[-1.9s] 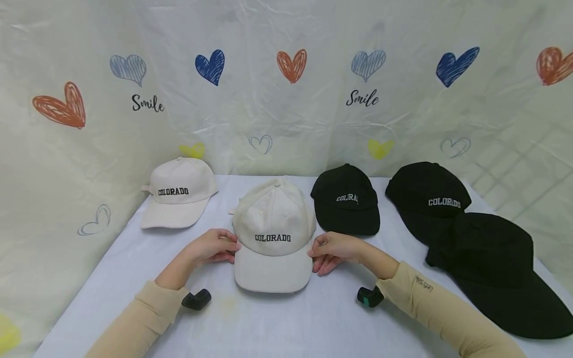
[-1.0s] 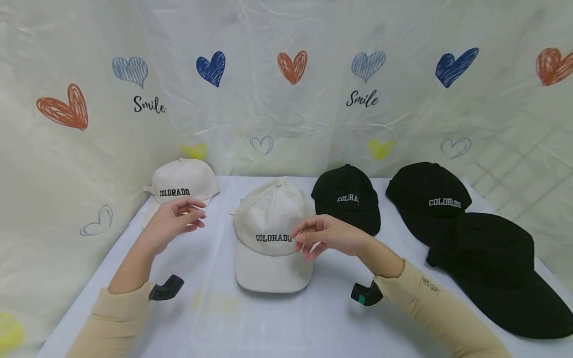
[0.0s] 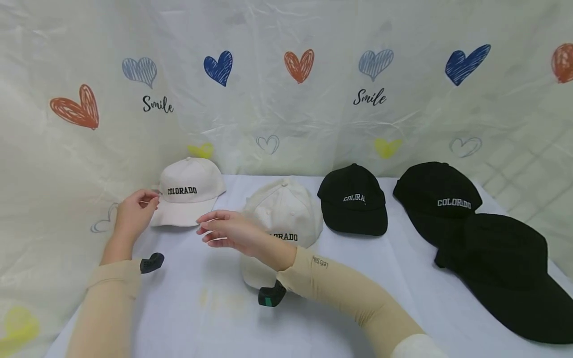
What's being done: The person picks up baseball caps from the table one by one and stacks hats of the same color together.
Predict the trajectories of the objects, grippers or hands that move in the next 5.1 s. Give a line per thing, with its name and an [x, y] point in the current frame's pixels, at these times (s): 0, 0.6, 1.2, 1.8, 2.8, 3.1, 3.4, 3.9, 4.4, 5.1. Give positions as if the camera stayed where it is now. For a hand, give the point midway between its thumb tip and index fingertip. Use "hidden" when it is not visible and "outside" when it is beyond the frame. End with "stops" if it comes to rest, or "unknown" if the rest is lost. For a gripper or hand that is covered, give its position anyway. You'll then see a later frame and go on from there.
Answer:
white COLORADO baseball cap: [188, 191] [188, 191] [187, 188] [187, 186] [189, 181] [189, 175] [193, 171] [196, 160] [205, 153] [219, 147]
left hand: [164, 197] [163, 206] [163, 209] [167, 207] [172, 201] [175, 192] [178, 188] [177, 180] [185, 175] [197, 169]
right hand: [206, 225] [202, 213] [207, 215] [208, 214] [220, 206] [220, 199] [224, 195] [229, 187] [241, 179] [258, 175]

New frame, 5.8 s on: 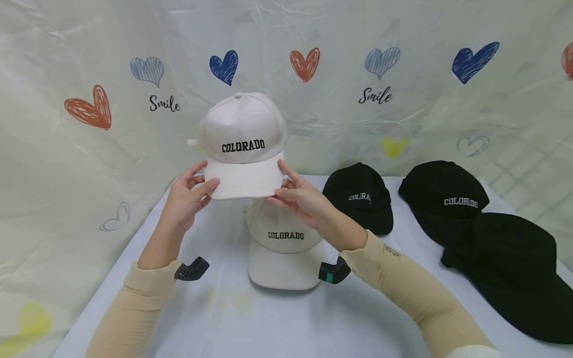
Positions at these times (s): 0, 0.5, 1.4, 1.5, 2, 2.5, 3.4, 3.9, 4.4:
white COLORADO baseball cap: [244, 145] [259, 149] [286, 165] [287, 167] [292, 176] [294, 186] [292, 194] [291, 199] [291, 204]
left hand: [218, 169] [234, 173] [262, 186] [264, 188] [268, 194] [270, 202] [270, 210] [269, 215] [268, 221]
right hand: [285, 175] [303, 178] [330, 194] [332, 196] [336, 206] [337, 216] [336, 223] [335, 227] [333, 231]

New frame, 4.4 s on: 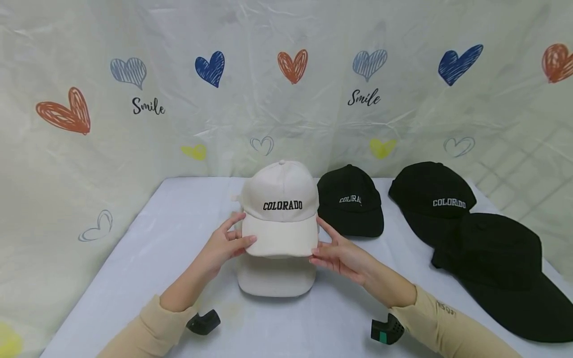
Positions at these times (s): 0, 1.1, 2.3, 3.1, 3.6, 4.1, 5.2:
white COLORADO baseball cap: [280, 208] [278, 221] [279, 215] [279, 230] stops
left hand: [257, 226] [256, 241] [250, 231] [252, 242] [251, 240] [251, 240] [266, 230]
right hand: [324, 235] [321, 246] [321, 240] [319, 254] [321, 254] [324, 252] [345, 236]

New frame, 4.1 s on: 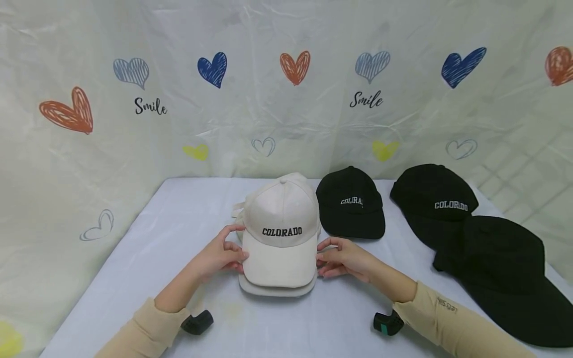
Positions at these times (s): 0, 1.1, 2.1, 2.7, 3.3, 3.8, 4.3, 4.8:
left hand: [253, 241] [267, 231] [347, 238] [365, 223] [363, 213] [349, 211] [345, 205] [345, 208]
right hand: [325, 254] [347, 238] [375, 223] [389, 216] [390, 211] stops

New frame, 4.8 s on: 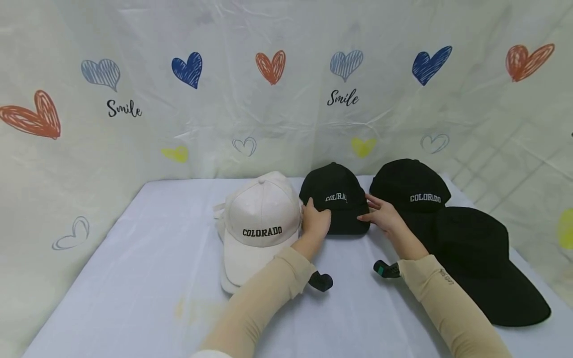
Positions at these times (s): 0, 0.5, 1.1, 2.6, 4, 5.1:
black COLIRA baseball cap: [335, 198] [342, 203] [347, 204] [352, 228] [350, 236] [349, 237]
left hand: [325, 205] [325, 209] [324, 218] [329, 245] [336, 258] [349, 246]
right hand: [371, 205] [379, 208] [385, 210] [389, 226] [389, 238] [399, 221]

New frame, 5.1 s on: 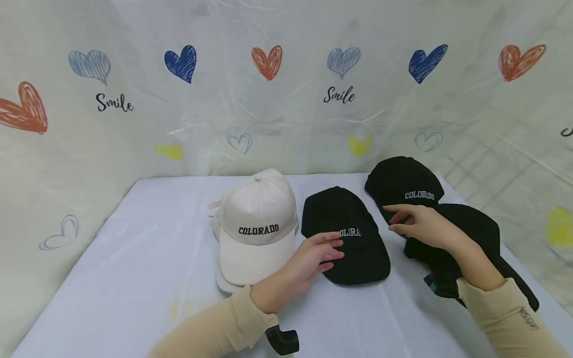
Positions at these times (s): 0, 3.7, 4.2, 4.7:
plain black baseball cap: [474, 241] [481, 257] [478, 239] [465, 226]
left hand: [346, 244] [455, 277] [446, 261] [435, 242]

